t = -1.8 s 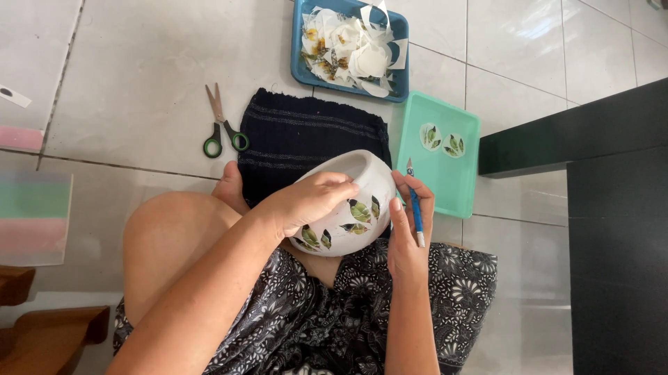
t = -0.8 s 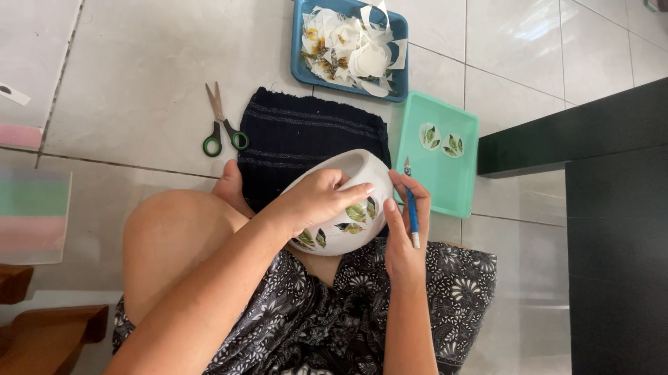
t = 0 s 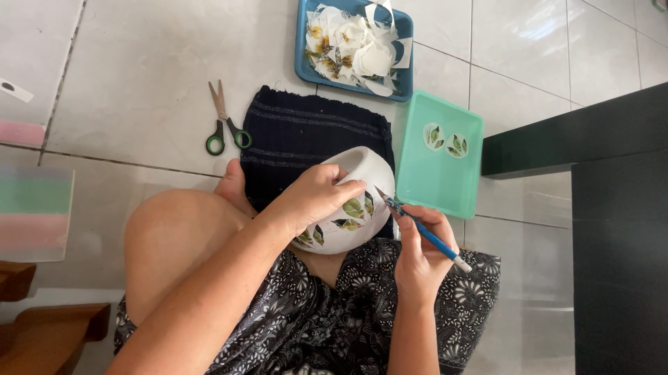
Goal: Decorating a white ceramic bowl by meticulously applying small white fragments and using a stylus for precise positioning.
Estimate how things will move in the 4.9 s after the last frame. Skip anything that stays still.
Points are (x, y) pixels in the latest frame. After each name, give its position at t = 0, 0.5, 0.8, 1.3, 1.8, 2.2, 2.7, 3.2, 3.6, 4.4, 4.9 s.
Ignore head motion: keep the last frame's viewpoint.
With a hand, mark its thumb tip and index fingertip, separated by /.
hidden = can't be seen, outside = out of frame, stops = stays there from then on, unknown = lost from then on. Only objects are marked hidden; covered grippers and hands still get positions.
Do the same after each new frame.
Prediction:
white ceramic bowl with leaf decals: (342, 201) (341, 201) (341, 202) (341, 201) (340, 195) (338, 191) (337, 191) (334, 204) (333, 203) (333, 219) (336, 218)
blue craft knife: (425, 230) (421, 230) (422, 229) (423, 231) (407, 238) (395, 245) (421, 235) (405, 215) (405, 215) (413, 232) (413, 230)
left hand: (368, 187)/(357, 195) (367, 189)/(357, 194) (370, 191)/(359, 193) (369, 189)/(356, 192) (364, 176)/(350, 184) (361, 167)/(347, 176) (363, 171)/(349, 177) (361, 198)/(352, 199) (363, 197)/(352, 199) (366, 232)/(356, 224) (388, 245)/(379, 211)
right hand: (406, 214)/(408, 209) (397, 216)/(399, 213) (397, 214)/(399, 212) (404, 219)/(404, 218) (389, 216)/(392, 217) (383, 222)/(385, 224) (412, 218)/(405, 203) (360, 216)/(388, 195) (368, 212)/(383, 195) (389, 219)/(393, 218) (391, 220)/(399, 222)

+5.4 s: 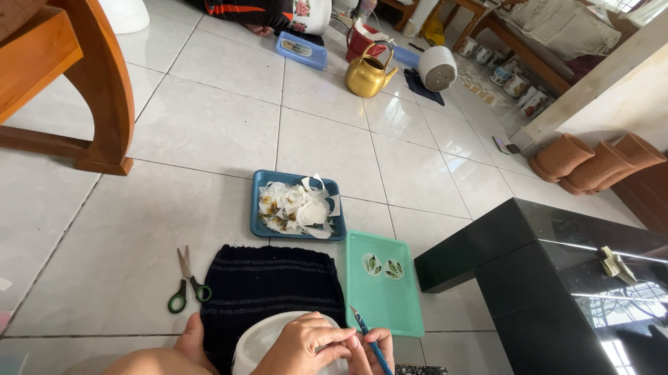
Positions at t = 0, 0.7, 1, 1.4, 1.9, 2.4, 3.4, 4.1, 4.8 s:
blue craft knife: (375, 348) (398, 336) (409, 314) (394, 313) (401, 310) (398, 307) (396, 303) (390, 305) (376, 317)
left hand: (346, 355)/(352, 335) (322, 321)/(310, 318) (306, 300)/(305, 293) (308, 309)/(309, 290) (325, 249)/(325, 249) (322, 173)/(323, 176) (298, 188)/(298, 191) (262, 243)/(267, 246) (261, 241)/(272, 240)
right hand: (354, 342)/(369, 339) (375, 323)/(387, 325) (392, 300)/(394, 302) (377, 299)/(379, 303) (384, 294)/(387, 299) (383, 293)/(384, 298) (381, 289)/(384, 295) (376, 293)/(377, 298) (361, 307)/(363, 312)

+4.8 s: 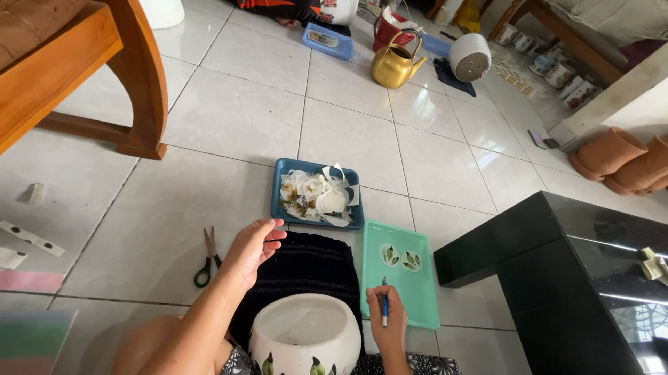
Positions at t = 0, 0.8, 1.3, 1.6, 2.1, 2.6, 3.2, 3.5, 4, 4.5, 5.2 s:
white ceramic bowl with leaf decals: (305, 342) (305, 342) (305, 342) (305, 342) (305, 342) (305, 342) (305, 342) (305, 342) (301, 349) (294, 296) (303, 291)
blue craft knife: (384, 303) (384, 303) (384, 301) (384, 300) (382, 301) (380, 301) (381, 301) (382, 299) (384, 302) (378, 301) (356, 299)
left hand: (270, 224)/(282, 224) (269, 227)/(280, 228) (269, 226)/(278, 227) (275, 225)/(294, 196) (267, 254)/(323, 221) (291, 262)/(326, 228) (289, 282)/(318, 247) (294, 294)/(297, 279) (327, 350)/(305, 353) (309, 255)/(302, 271) (319, 278)/(306, 264)
right hand: (369, 292)/(371, 298) (369, 291)/(371, 295) (369, 289)/(371, 293) (371, 288)/(372, 291) (368, 289)/(369, 294) (364, 290)/(367, 291) (365, 289)/(367, 292) (366, 288)/(368, 292) (369, 288)/(371, 293) (360, 290)/(366, 288) (326, 295)/(347, 283)

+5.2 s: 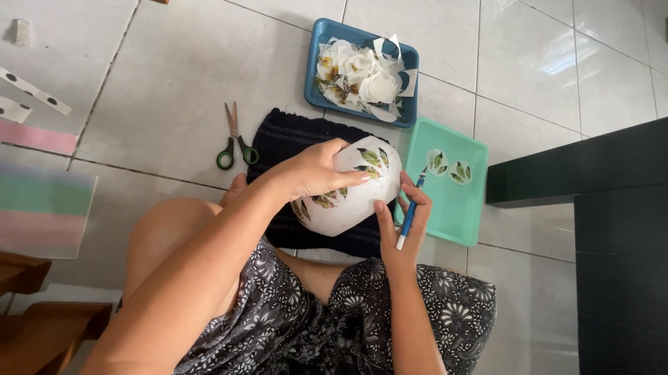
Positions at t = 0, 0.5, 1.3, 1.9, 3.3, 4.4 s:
white ceramic bowl with leaf decals: (344, 187) (347, 198) (347, 238) (350, 239) (351, 236) (352, 233)
blue craft knife: (411, 208) (416, 208) (420, 299) (405, 305) (410, 299) (448, 286)
left hand: (374, 179)/(354, 159) (366, 189)/(365, 176) (365, 238)/(372, 224) (364, 240)/(375, 224) (374, 244)/(372, 217) (380, 245)/(375, 214)
right hand: (377, 198)/(403, 188) (384, 191)/(414, 183) (402, 284)/(406, 277) (383, 287)/(392, 282) (386, 280)/(394, 279) (431, 271)/(429, 265)

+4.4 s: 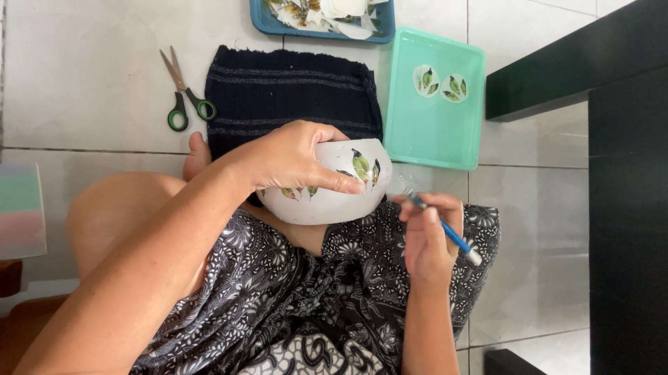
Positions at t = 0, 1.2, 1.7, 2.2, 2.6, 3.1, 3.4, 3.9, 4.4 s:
white ceramic bowl with leaf decals: (325, 182) (325, 169) (327, 173) (329, 175) (333, 184) (342, 193) stops
blue craft knife: (444, 225) (380, 237) (387, 230) (394, 227) (455, 224) (459, 197) (427, 138) (394, 97) (418, 93)
left hand: (356, 192)/(350, 154) (360, 177)/(338, 131) (369, 151)/(351, 139) (373, 158)/(358, 141) (373, 178)/(364, 148) (418, 196)/(432, 166) (384, 113)/(390, 99) (293, 11)/(289, 12) outside
right hand: (423, 212)/(421, 205) (351, 207)/(375, 208) (362, 194)/(388, 200) (378, 191)/(400, 200) (441, 196)/(456, 199) (431, 177)/(463, 166) (398, 115)/(422, 102) (377, 85)/(378, 87) (403, 74)/(403, 78)

